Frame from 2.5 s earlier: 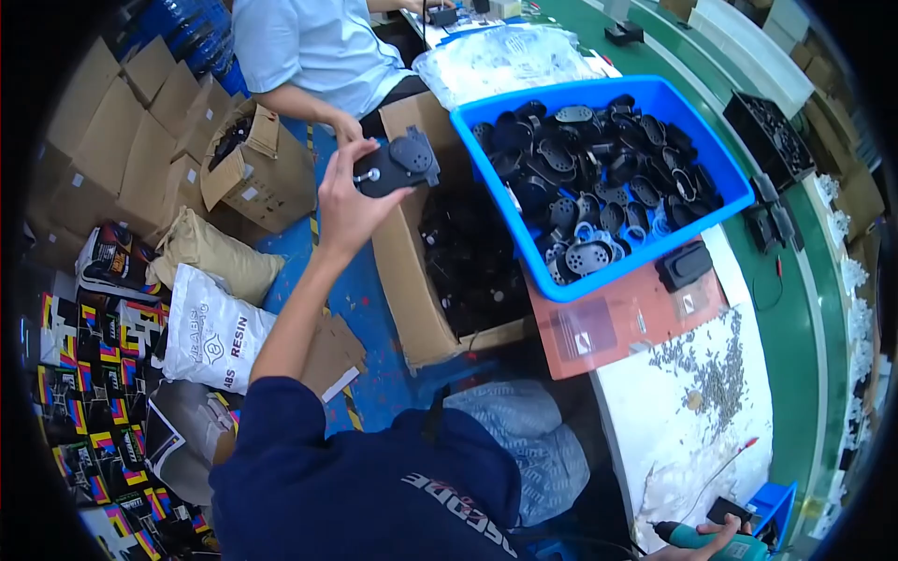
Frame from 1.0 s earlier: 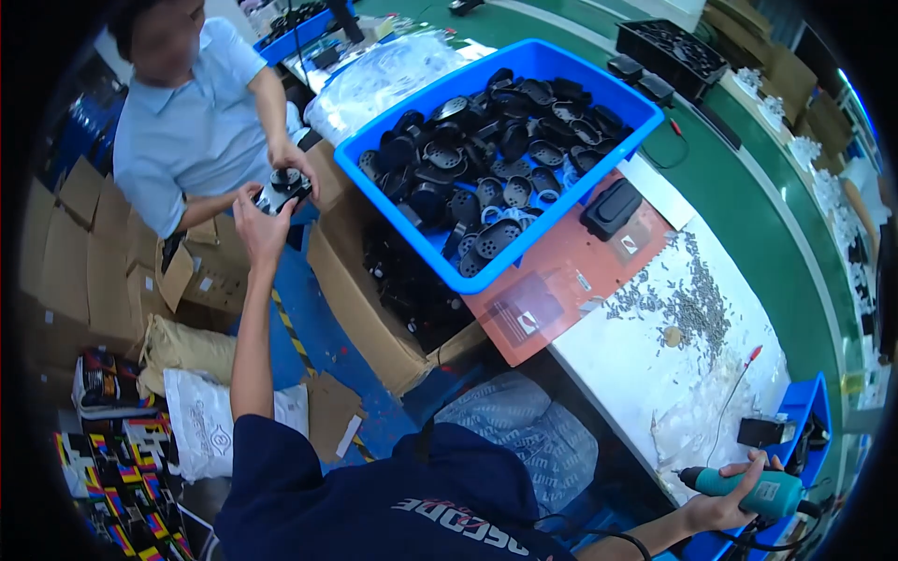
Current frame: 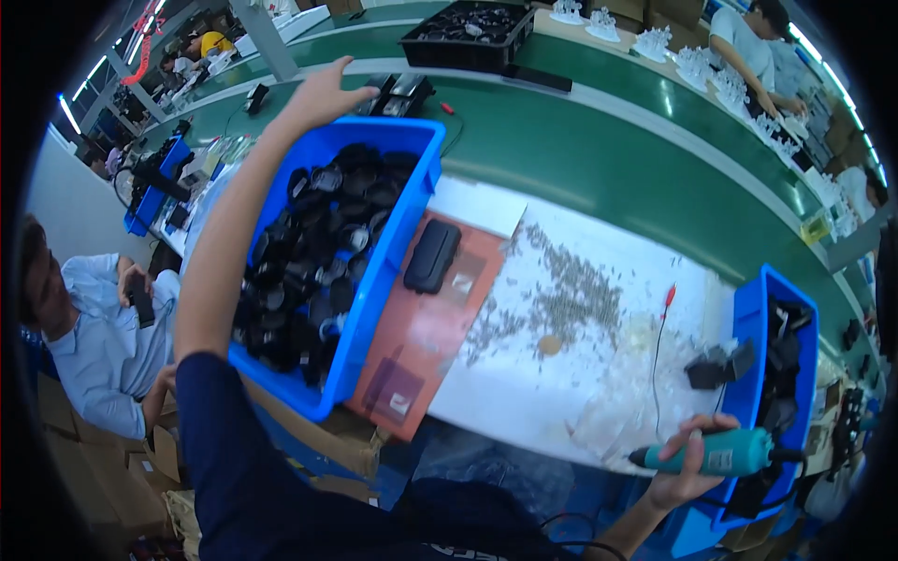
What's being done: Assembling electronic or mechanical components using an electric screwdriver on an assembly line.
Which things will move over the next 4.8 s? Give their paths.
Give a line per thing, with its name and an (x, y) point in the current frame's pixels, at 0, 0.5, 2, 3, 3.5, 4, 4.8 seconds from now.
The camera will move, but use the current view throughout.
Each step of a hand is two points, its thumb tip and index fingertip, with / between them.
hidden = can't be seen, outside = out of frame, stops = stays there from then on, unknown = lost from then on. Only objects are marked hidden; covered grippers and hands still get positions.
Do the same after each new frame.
teal electric screwdriver: (709, 454) (695, 449) (702, 430) (708, 448) (706, 461) (656, 540) (647, 524)
black gearbox with wire: (397, 95) (385, 92) hidden (353, 393) (370, 411) stops
left hand: (376, 94)/(347, 57) (396, 105)/(373, 74) unknown
right hand: (694, 438)/(721, 414) (707, 455)/(731, 434) (681, 413)/(707, 389) (700, 428)/(722, 401) (696, 440)/(725, 413) (688, 552)/(711, 513) (706, 531)/(709, 490)

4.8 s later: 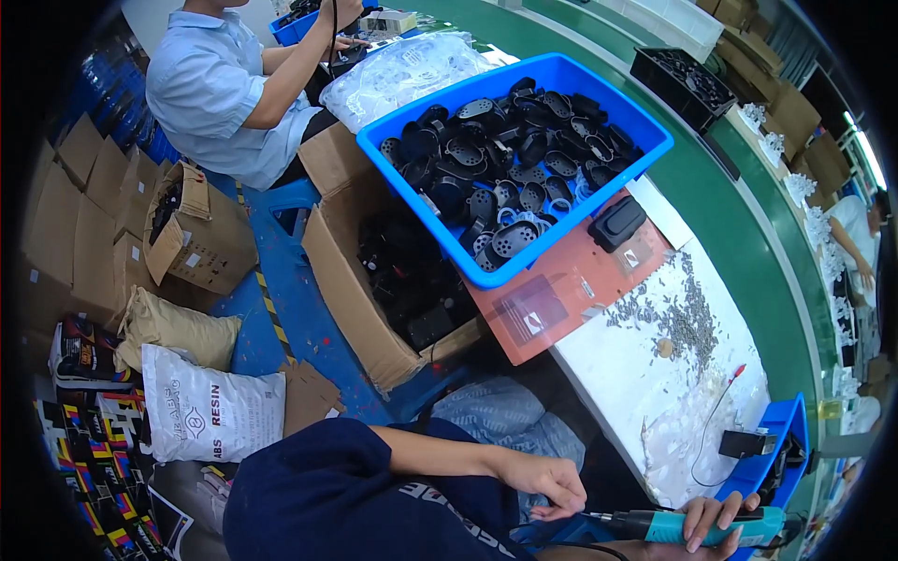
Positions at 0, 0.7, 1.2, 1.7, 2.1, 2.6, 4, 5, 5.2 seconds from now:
teal electric screwdriver: (695, 526) (693, 514) (692, 518) (694, 516) (698, 518) (694, 513) outside (674, 554) (680, 555)
black gearbox with white pulley and wire: (745, 445) (745, 445) (745, 445) (745, 445) (745, 445) (745, 445) (743, 444) (636, 390) (640, 391)
left hand: (577, 512)/(546, 522) (588, 500)/(591, 497) (589, 509)/(573, 507) (589, 508)/(575, 500) (584, 473)/(602, 467) (569, 482)/(599, 479) (754, 452)/(760, 426) (590, 389)/(660, 342) (614, 409)/(690, 357)
right hand: (738, 541)/(758, 500) (732, 518)/(748, 484) (735, 523)/(749, 487) (737, 522)/(753, 486) (739, 523)/(753, 495) (730, 512)/(745, 490) outside (695, 552)/(715, 538) (698, 554)/(722, 537)

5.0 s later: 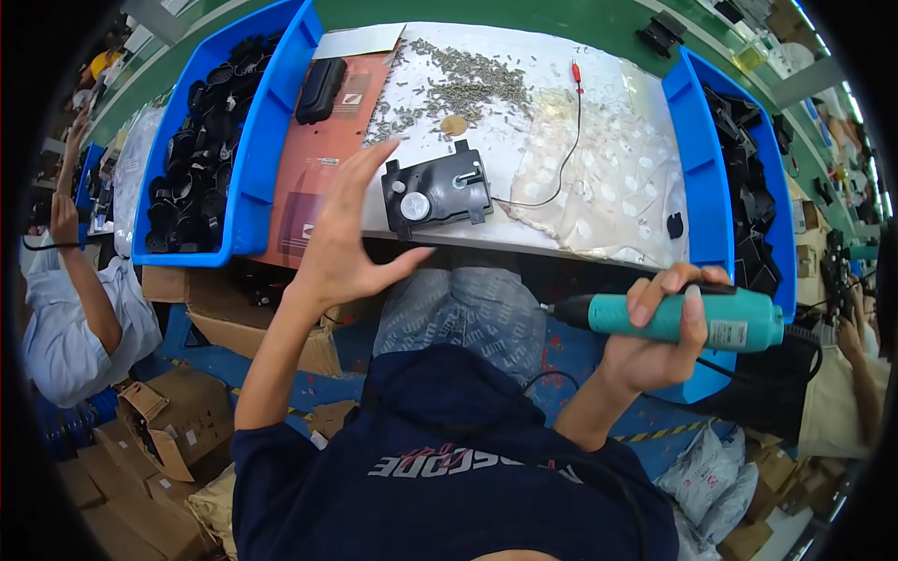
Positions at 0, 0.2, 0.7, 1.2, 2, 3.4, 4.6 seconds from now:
teal electric screwdriver: (671, 317) (672, 318) (700, 268) (700, 244) (463, 248) (475, 231) (672, 254)
black gearbox with white pulley and wire: (438, 192) (450, 186) (458, 183) (445, 194) (456, 188) (453, 181) (442, 174)
black gearbox with wire: (659, 32) (659, 32) (659, 32) (659, 32) (659, 32) hidden outside
left hand: (405, 232)/(391, 136) (449, 225)/(451, 112) (451, 216)/(470, 115) (392, 120)/(385, 116) (398, 190)/(405, 160) (430, 221)/(434, 203) outside
right hand: (697, 298)/(711, 261) (696, 302)/(715, 257) (735, 232)/(744, 203) (727, 217)/(738, 169) (455, 263)/(460, 220) (458, 240)/(468, 184) (606, 260)/(636, 220)

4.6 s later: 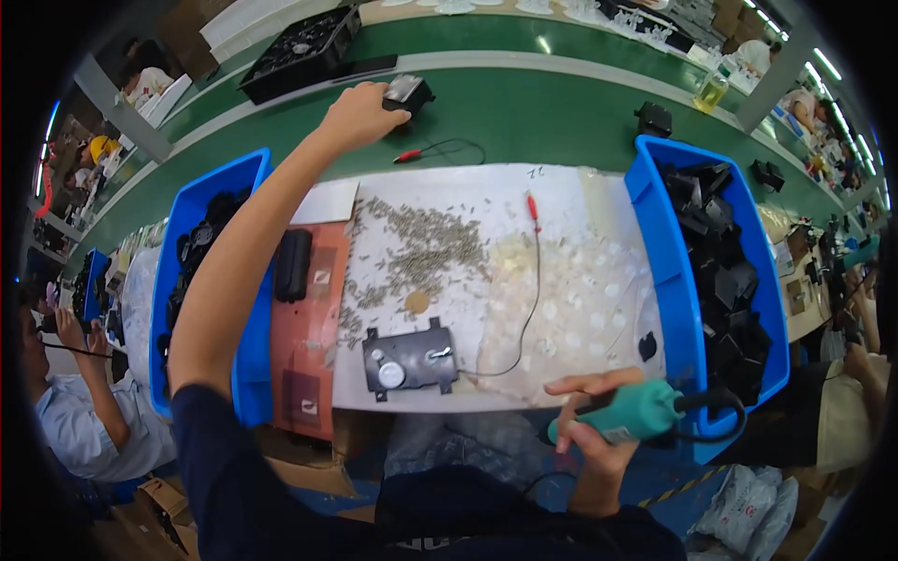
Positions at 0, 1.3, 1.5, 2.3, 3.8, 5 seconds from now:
teal electric screwdriver: (624, 414) (678, 393) (683, 405) (667, 357) (609, 504) (585, 461)
black gearbox with wire: (406, 97) (614, 241) stops
black gearbox with wire: (652, 119) (652, 119) (652, 119) (78, 381) hidden hidden
left hand: (401, 119)/(381, 98) (495, 169)/(489, 155) (594, 133)/(564, 103) (105, 380)/(46, 338) (420, 389)/(380, 329) (247, 280)/(243, 264)
right hand: (560, 431)/(589, 388) (642, 376)/(678, 346) (659, 380)/(695, 358) (649, 332)/(674, 308) (596, 508)/(689, 417) (538, 448)/(579, 399)

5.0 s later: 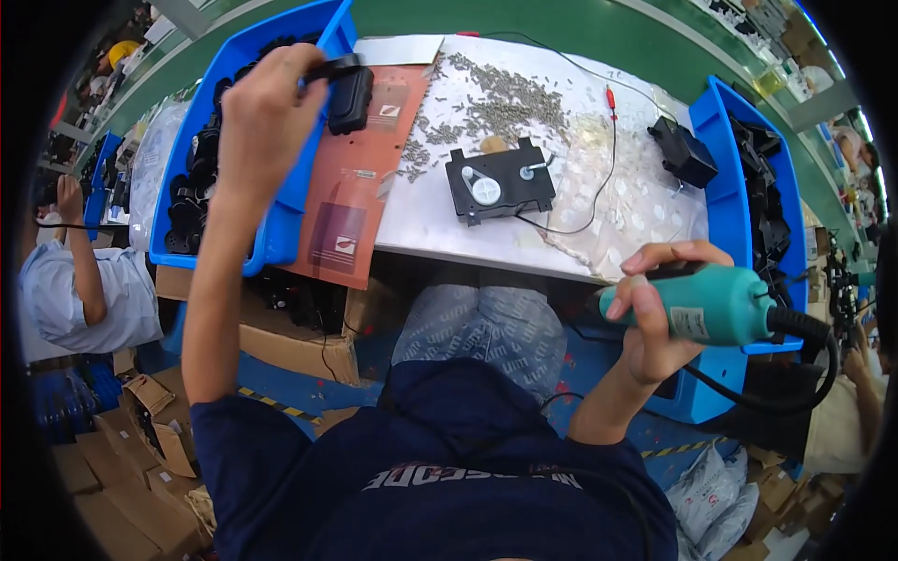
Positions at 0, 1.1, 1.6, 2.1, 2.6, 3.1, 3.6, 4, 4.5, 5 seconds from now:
teal electric screwdriver: (688, 304) (651, 291) (631, 282) (737, 261) (696, 187) (716, 189) (714, 183) (707, 185) (743, 298) (653, 363)
black perforated oval cover: (334, 67) (465, 194) (450, 193) (476, 194) (468, 186) stops
left hand: (311, 81)/(315, 60) (428, 216)/(464, 179) (436, 225)/(463, 180) (458, 219)/(473, 180) (505, 81)/(496, 61) (505, 96)/(505, 88) (487, 86)/(492, 84) (476, 83)/(479, 74) (471, 234)/(466, 210) (472, 303)/(450, 238)
right hand: (638, 285)/(686, 232) (586, 277)/(635, 234) (576, 273)/(620, 230) (742, 230)/(761, 199) (678, 159)/(691, 133) (701, 154)/(715, 139) (701, 149)/(715, 135) (693, 150)/(713, 136) (837, 379)/(866, 280) (763, 474)/(832, 353)

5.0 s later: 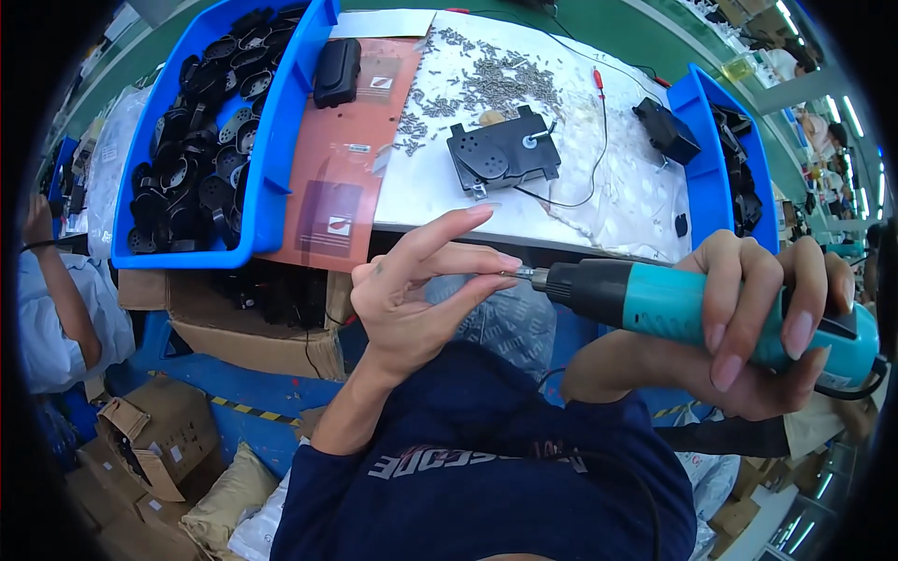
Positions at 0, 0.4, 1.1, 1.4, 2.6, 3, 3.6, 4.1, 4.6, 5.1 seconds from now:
teal electric screwdriver: (709, 309) (694, 282) outside outside outside outside outside outside outside (738, 47)
black gearbox with white pulley and wire: (504, 151) (504, 151) (508, 149) (501, 157) (492, 160) (483, 170) (502, 159) (499, 165) (494, 166) (511, 151)
left hand: (500, 271)/(482, 202) (509, 267)/(496, 202) (489, 198)/(486, 152) (477, 195)/(483, 152) (476, 196)/(480, 152) (477, 199)/(482, 155) (478, 197)/(482, 154) (475, 199)/(479, 155) (470, 195)/(476, 154) (474, 114)/(473, 79)
right hand: (812, 382)/(843, 288) (816, 315)/(820, 224) outside outside outside (388, 12)/outside (367, 11)/(376, 5) outside (382, 63)/(379, 9) (750, 33)/outside

